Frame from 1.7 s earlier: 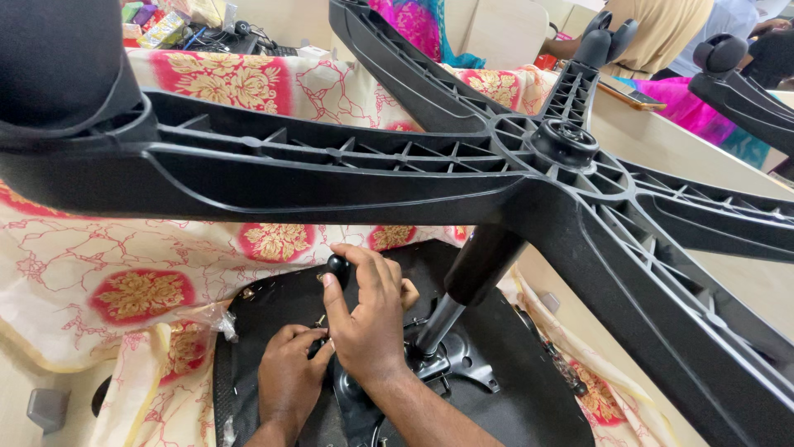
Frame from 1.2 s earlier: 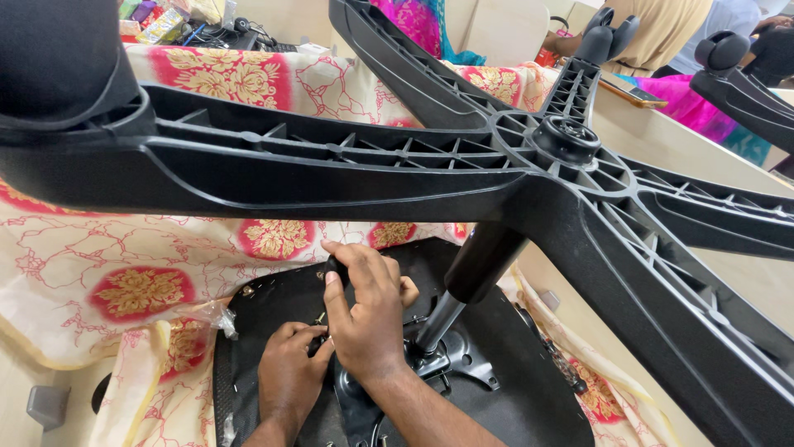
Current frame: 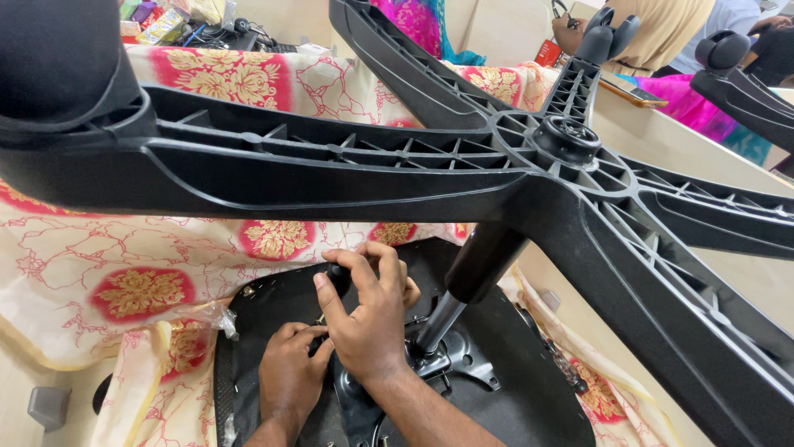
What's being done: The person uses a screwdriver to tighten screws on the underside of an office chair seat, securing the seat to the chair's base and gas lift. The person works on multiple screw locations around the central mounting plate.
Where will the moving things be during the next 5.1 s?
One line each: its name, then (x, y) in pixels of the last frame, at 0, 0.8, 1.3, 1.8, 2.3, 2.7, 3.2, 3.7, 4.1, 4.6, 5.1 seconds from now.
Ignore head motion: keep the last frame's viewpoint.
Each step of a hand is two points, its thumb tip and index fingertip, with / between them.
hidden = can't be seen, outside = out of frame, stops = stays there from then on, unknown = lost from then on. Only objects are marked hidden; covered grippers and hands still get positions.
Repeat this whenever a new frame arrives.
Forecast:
right hand: (324, 283)/(329, 258) (320, 279)/(327, 254) (326, 281)/(331, 252) (337, 279)/(337, 241) (335, 281)/(337, 248) (341, 275)/(341, 239) (329, 279)/(337, 252) (323, 285)/(336, 254) (318, 284)/(335, 255) (323, 282)/(332, 255) (329, 282)/(340, 246)

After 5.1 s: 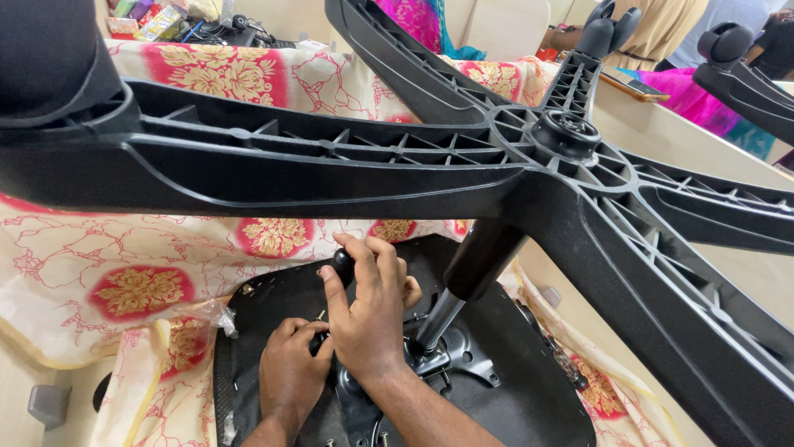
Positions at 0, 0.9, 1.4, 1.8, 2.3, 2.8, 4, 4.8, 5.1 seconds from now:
right hand: (326, 277)/(338, 241) (343, 273)/(347, 231) (338, 272)/(337, 250) (334, 266)/(341, 248) (329, 269)/(342, 249) (320, 275)/(331, 241) (334, 258)/(339, 228) (334, 259)/(341, 228) (317, 264)/(327, 240)

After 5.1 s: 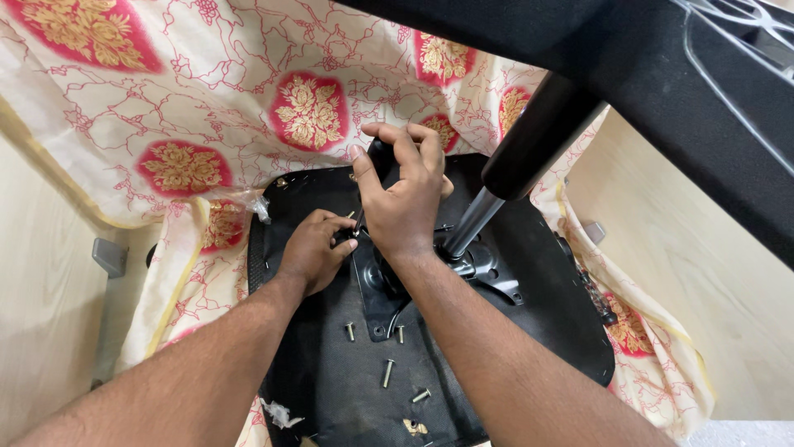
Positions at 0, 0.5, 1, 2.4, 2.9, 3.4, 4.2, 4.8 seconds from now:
right hand: (357, 157)/(369, 132) (367, 150)/(376, 122) (370, 155)/(376, 126) (376, 153)/(371, 119) (368, 158)/(369, 130) (357, 158)/(371, 131) (365, 156)/(373, 127) (378, 164)/(382, 124)

